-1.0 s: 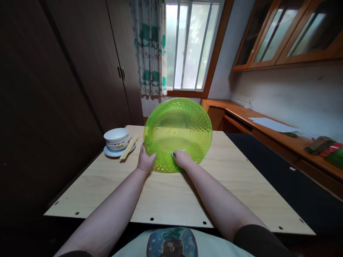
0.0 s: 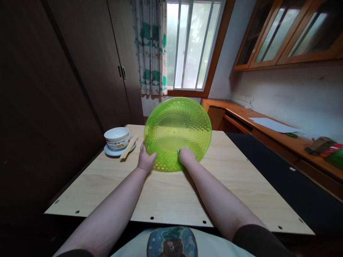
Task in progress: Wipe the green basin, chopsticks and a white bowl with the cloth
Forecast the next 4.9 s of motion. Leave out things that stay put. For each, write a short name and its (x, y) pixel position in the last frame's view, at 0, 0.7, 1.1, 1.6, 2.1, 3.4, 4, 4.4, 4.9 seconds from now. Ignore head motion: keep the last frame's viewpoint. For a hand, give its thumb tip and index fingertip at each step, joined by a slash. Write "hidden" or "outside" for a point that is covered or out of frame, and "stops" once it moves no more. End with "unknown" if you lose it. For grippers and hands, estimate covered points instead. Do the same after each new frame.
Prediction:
small blue-grey cloth: (180, 151) (178, 152) (176, 152) (178, 151) (178, 150) (178, 150) (177, 150) (171, 152) (176, 150)
left hand: (155, 152)/(148, 140) (155, 152)/(148, 139) (155, 152)/(148, 139) (154, 151)/(148, 138) (155, 152)/(148, 138) (163, 154)/(156, 141) (156, 153)/(146, 136) stops
right hand: (181, 153)/(180, 155) (181, 153)/(180, 155) (178, 153)/(177, 155) (177, 152)/(178, 153) (177, 153)/(177, 155) (179, 152)/(178, 154) (178, 154)/(177, 155) (171, 156)/(170, 157) (177, 155)/(175, 156)

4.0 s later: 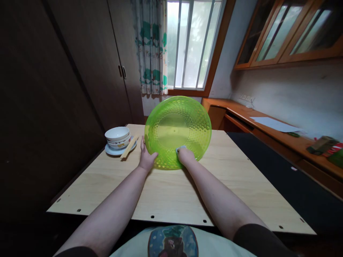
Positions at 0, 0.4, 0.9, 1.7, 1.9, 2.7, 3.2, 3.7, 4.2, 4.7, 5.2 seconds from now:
left hand: (156, 152)/(147, 136) (155, 152)/(145, 135) (155, 152)/(145, 135) (154, 152)/(146, 136) (154, 152)/(145, 135) (156, 149)/(144, 134) (164, 154)/(153, 138) (159, 152)/(147, 136) (158, 152)/(147, 136) stops
right hand: (179, 153)/(178, 155) (171, 155)/(170, 156) (177, 154)/(175, 155) (174, 155)/(171, 156) (177, 154)/(173, 155) (181, 152)/(180, 153) (178, 151)/(178, 153) (180, 151)/(180, 153) (173, 154)/(172, 154) (174, 154)/(174, 155) (181, 152)/(180, 153)

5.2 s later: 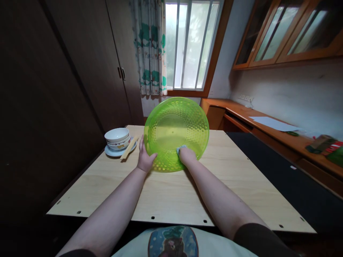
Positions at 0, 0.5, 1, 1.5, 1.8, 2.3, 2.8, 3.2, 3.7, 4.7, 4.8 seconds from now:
small blue-grey cloth: (179, 150) (176, 152) (171, 154) (180, 151) (178, 151) (174, 153) (170, 154) (180, 150) (175, 152) stops
left hand: (155, 153)/(145, 136) (155, 153)/(144, 136) (154, 152)/(143, 136) (155, 150)/(145, 136) (164, 156)/(155, 140) (161, 155)/(151, 139) (157, 154)/(149, 138) (156, 154)/(149, 137) (156, 153)/(148, 137) (157, 151)/(147, 137) (161, 153)/(151, 138)
right hand: (181, 152)/(180, 154) (179, 154)/(178, 155) (173, 155)/(174, 158) (181, 152)/(181, 154) (180, 152)/(180, 153) (175, 153)/(175, 154) (171, 155)/(170, 156) (182, 153)/(181, 153) (177, 153)/(176, 155) (179, 152)/(179, 153) (178, 152)/(179, 153)

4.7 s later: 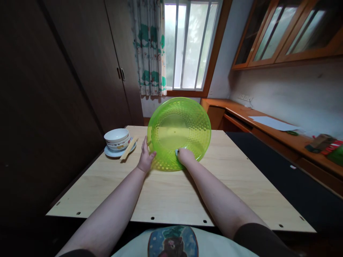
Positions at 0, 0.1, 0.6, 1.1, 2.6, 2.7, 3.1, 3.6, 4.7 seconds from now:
left hand: (156, 151)/(146, 137) (160, 153)/(150, 139) (159, 154)/(151, 140) (157, 154)/(150, 139) (158, 154)/(147, 138) (158, 153)/(145, 137) (164, 156)/(155, 141) (158, 155)/(148, 138) (157, 154)/(148, 138)

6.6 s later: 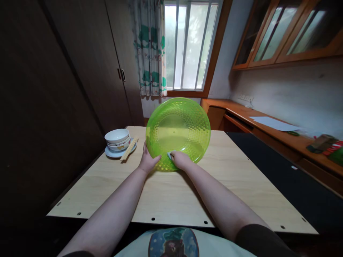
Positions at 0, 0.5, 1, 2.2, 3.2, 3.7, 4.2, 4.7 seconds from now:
small blue-grey cloth: (170, 155) (180, 151) (175, 153) (180, 150) (176, 152) (170, 153) (175, 152) (180, 150)
right hand: (171, 156)/(171, 157) (182, 154)/(181, 155) (178, 154)/(177, 156) (182, 153)/(181, 155) (178, 153)/(179, 155) (171, 155)/(170, 155) unknown

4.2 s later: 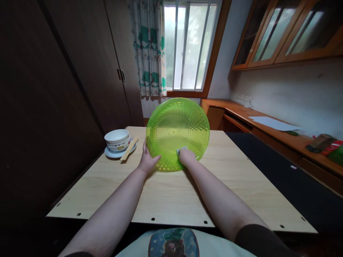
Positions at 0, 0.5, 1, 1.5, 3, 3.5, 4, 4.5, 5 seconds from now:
small blue-grey cloth: (175, 152) (180, 150) (175, 153) (180, 151) (184, 149) (167, 151) (158, 134) (182, 129) (161, 147)
left hand: (160, 155)/(149, 137) (159, 154)/(148, 137) (162, 156)/(152, 140) (156, 154)/(146, 137) (156, 154)/(149, 140) (157, 155)/(153, 143) (158, 155)/(154, 143) (156, 155)/(153, 143) (157, 155)/(154, 146)

